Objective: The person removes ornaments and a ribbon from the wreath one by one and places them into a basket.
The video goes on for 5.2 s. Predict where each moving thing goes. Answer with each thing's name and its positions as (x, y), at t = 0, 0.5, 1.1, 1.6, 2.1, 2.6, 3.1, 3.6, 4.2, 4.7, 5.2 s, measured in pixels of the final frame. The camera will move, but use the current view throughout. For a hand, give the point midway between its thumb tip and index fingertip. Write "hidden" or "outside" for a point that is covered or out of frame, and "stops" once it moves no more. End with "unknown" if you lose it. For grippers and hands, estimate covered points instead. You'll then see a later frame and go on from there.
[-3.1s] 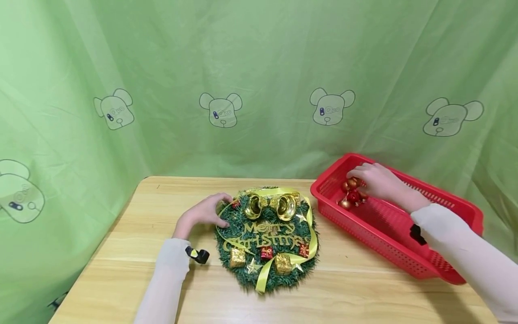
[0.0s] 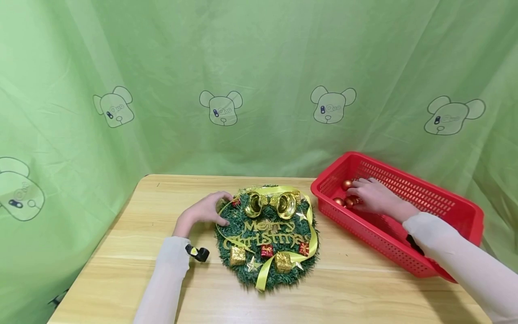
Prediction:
right hand: (361, 201) (361, 200) (358, 198) (354, 187) (340, 185) (324, 207) (321, 221) (321, 224) stops

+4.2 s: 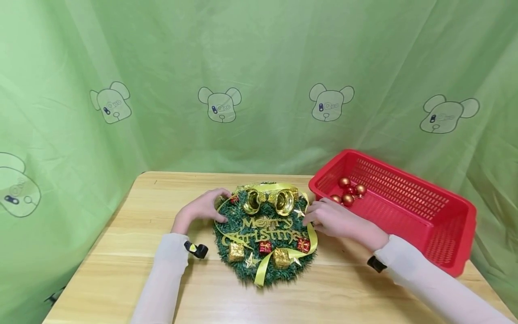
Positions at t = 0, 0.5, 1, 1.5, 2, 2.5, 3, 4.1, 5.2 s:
yellow satin ribbon: (309, 222) (309, 224) (308, 224) (305, 221) (307, 211) (314, 205) (327, 200) (341, 185) (385, 169)
right hand: (320, 226) (320, 227) (319, 225) (317, 220) (320, 210) (328, 204) (347, 197) (362, 184) (419, 162)

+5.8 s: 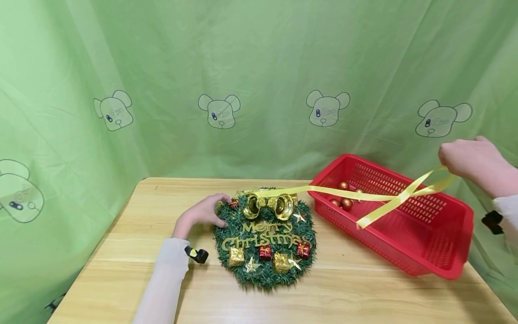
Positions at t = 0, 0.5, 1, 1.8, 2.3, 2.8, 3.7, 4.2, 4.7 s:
yellow satin ribbon: (425, 190) (424, 191) (423, 193) (380, 193) (365, 196) (361, 204) (387, 210) (382, 211) (379, 210)

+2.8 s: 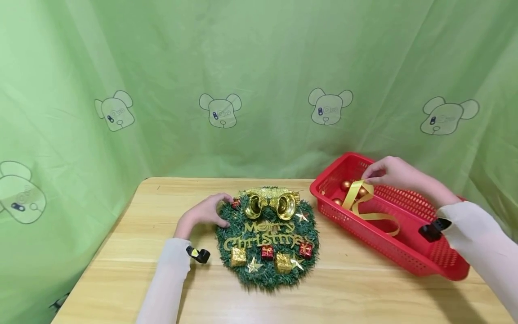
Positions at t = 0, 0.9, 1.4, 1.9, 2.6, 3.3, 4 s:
yellow satin ribbon: (364, 203) (391, 209) (386, 210) (383, 209) stops
right hand: (374, 182) (420, 190) (405, 187) (400, 186) (395, 190) (393, 192) (389, 190)

